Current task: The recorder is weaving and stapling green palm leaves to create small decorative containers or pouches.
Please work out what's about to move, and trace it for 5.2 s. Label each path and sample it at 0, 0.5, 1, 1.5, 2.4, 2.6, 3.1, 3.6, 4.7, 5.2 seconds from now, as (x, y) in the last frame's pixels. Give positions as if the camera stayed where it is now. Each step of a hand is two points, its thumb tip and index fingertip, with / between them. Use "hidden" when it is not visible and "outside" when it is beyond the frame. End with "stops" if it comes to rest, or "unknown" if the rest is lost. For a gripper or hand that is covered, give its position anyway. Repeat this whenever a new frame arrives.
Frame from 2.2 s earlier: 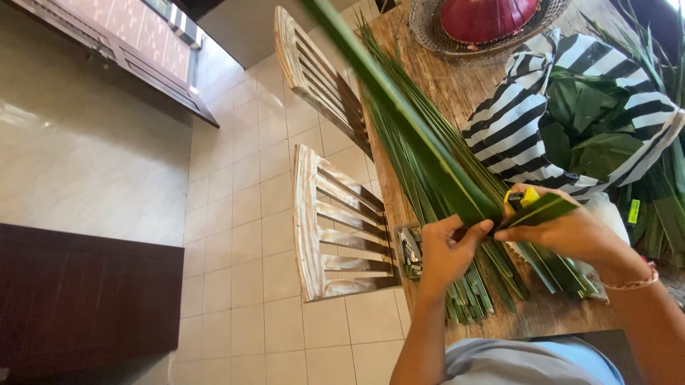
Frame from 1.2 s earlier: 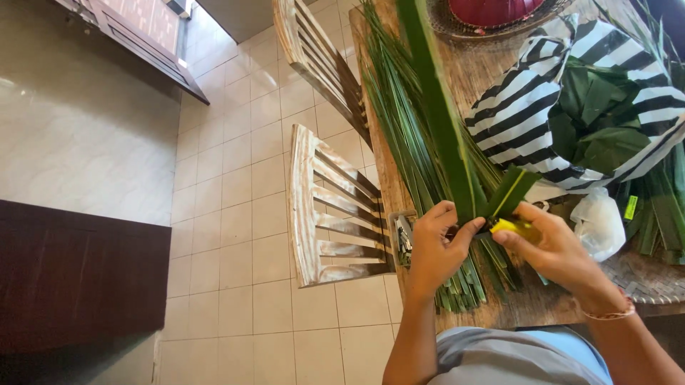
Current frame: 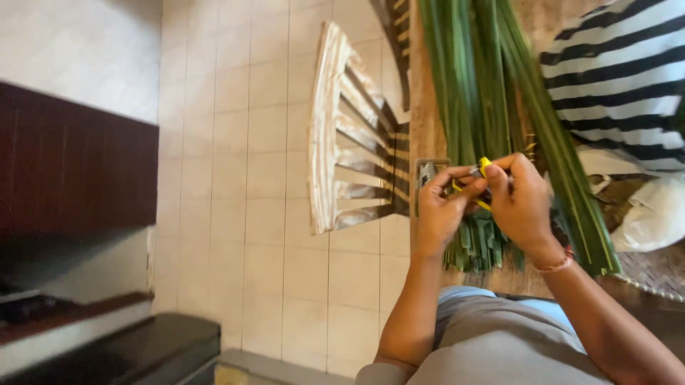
yellow stapler: (478, 180) (420, 177) (412, 213) (429, 214) (462, 202) (474, 194) (579, 229) (601, 241) (614, 232) (623, 232)
green palm leaf: hidden hidden hidden hidden hidden hidden hidden (531, 186) (511, 195) (554, 197)
left hand: (480, 182)/(475, 171) (379, 168)/(382, 160) (388, 182)/(391, 171) (409, 183)/(408, 173) (451, 183)/(448, 171) (446, 171)/(445, 160) (559, 202)/(543, 188) (536, 219)/(526, 212) (537, 211)/(530, 196) (572, 243)/(568, 237)
right hand: (489, 165)/(494, 170) (453, 179)/(457, 174) (424, 186)/(439, 178) (408, 171)/(414, 168) (461, 182)/(461, 171) (484, 226)/(501, 187) (570, 220)/(556, 211) (634, 214)/(590, 219) (611, 198)/(611, 194) (568, 242)/(576, 225)

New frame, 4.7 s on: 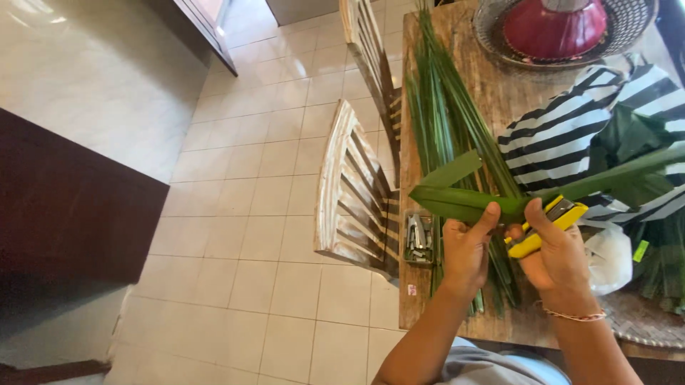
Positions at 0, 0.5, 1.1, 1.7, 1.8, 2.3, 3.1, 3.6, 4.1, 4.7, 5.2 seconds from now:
yellow stapler: (546, 227) (557, 235) (527, 250) (584, 228) (580, 231) (561, 237) (568, 243) (559, 243) (557, 259) (568, 237) (579, 236)
green palm leaf: (471, 201) (503, 208) (504, 211) (506, 219) (505, 209) (504, 199) (515, 202) (525, 209) (523, 226) (520, 240) (520, 253)
left hand: (488, 206)/(484, 200) (516, 233)/(516, 234) (507, 256)/(500, 217) (492, 268)/(496, 238) (491, 291)/(510, 208) (500, 209)/(497, 199) (523, 216)/(515, 199) (543, 221)/(530, 207) (492, 227)/(510, 203) (517, 245)/(501, 238) (517, 257)/(499, 251)
right hand: (538, 201)/(539, 200) (520, 246)/(525, 234) (524, 261)/(510, 237) (553, 210)/(558, 197) (555, 205)/(559, 189) (566, 208)/(555, 204) (555, 243)/(565, 226) (553, 241)/(538, 233) (552, 236)/(535, 253) (561, 248)/(568, 234) (567, 241)/(578, 235)

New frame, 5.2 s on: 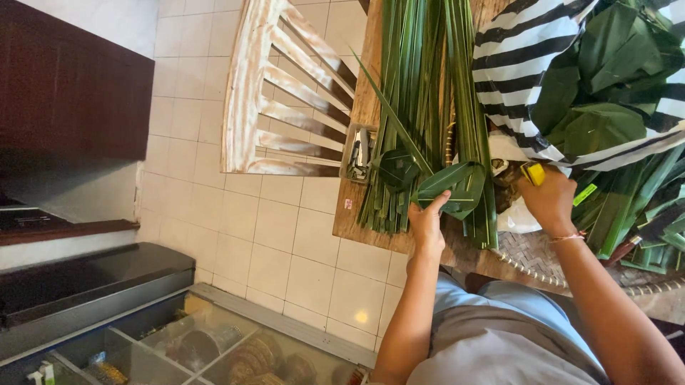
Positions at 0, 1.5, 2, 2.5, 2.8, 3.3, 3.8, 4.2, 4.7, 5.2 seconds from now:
yellow stapler: (533, 173) (537, 176) (526, 171) (501, 187) (456, 189) (447, 196) (452, 196) (493, 189) (483, 192) (510, 189)
green palm leaf: (452, 189) (464, 180) (457, 179) (455, 174) (442, 160) (417, 164) (414, 162) (409, 151) (407, 159) (407, 159)
green palm leaf: hidden hidden hidden hidden hidden hidden hidden (478, 159) (473, 150) (464, 138)
left hand: (447, 193)/(433, 184) (457, 187)/(449, 179) (450, 186)/(441, 176) (447, 182)/(440, 173) (439, 174)/(436, 169) (423, 169)/(420, 159) (425, 167)/(419, 159) (437, 169)/(403, 140) (474, 175)/(472, 176) (474, 166)/(472, 159)
right hand: (518, 177)/(534, 171) (518, 177)/(527, 175) (504, 174)/(527, 174) (491, 173)/(508, 172) (451, 191)/(456, 177) (446, 180)/(443, 187) (454, 174)/(452, 193) (477, 196)/(501, 188) (471, 191)/(488, 180) (475, 186)/(492, 177)

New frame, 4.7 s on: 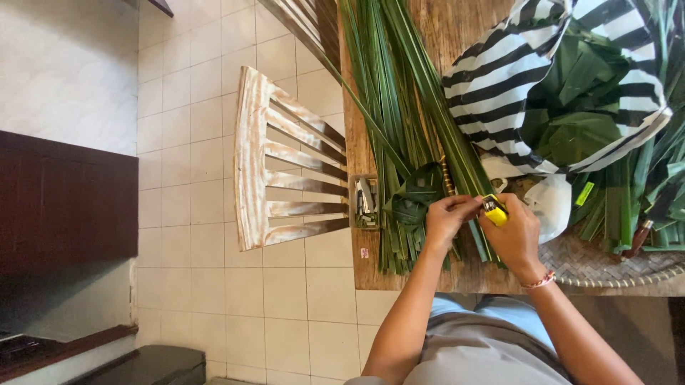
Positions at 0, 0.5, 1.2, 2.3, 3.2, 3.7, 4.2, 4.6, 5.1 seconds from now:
yellow stapler: (493, 212) (522, 205) (550, 209) (552, 160) (525, 205) (545, 157) (547, 151) (524, 176) (531, 177)
green palm leaf: (471, 176) (464, 168) (494, 173) (470, 160) (485, 174) (467, 175) (412, 178) (417, 175) (459, 169)
left hand: (479, 199)/(476, 200) (480, 191)/(475, 185) (509, 178)/(489, 166) (492, 193)/(480, 201) (499, 213)/(494, 208) (469, 219)/(439, 132) (385, 198)/(442, 183) (452, 175)/(448, 171) (481, 204)/(471, 196)
right hand: (482, 214)/(495, 200) (489, 209)/(502, 197) (537, 189)/(556, 178) (502, 199)/(513, 173) (509, 214)/(500, 191) (512, 151)/(494, 113) (521, 130)/(528, 113) (511, 147)/(511, 150) (490, 210)/(488, 178)

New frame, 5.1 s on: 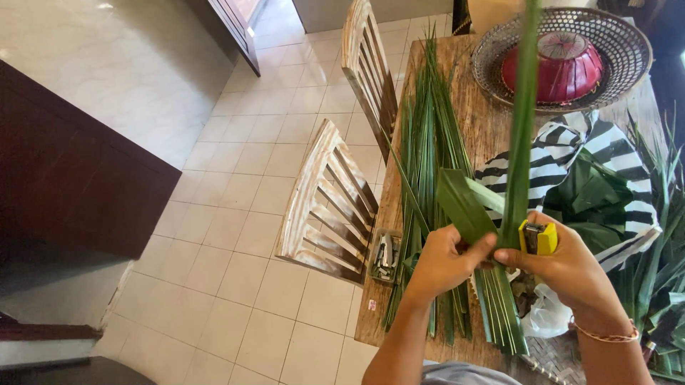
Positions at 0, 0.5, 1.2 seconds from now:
yellow stapler: (538, 236) (518, 254) (571, 235)
green palm leaf: (482, 217) (482, 219) (495, 230)
left hand: (496, 245)/(489, 240) (494, 260)/(488, 236) (481, 282)/(485, 246)
right hand: (502, 257)/(504, 232) (519, 255)/(506, 241) (540, 222)/(540, 213)

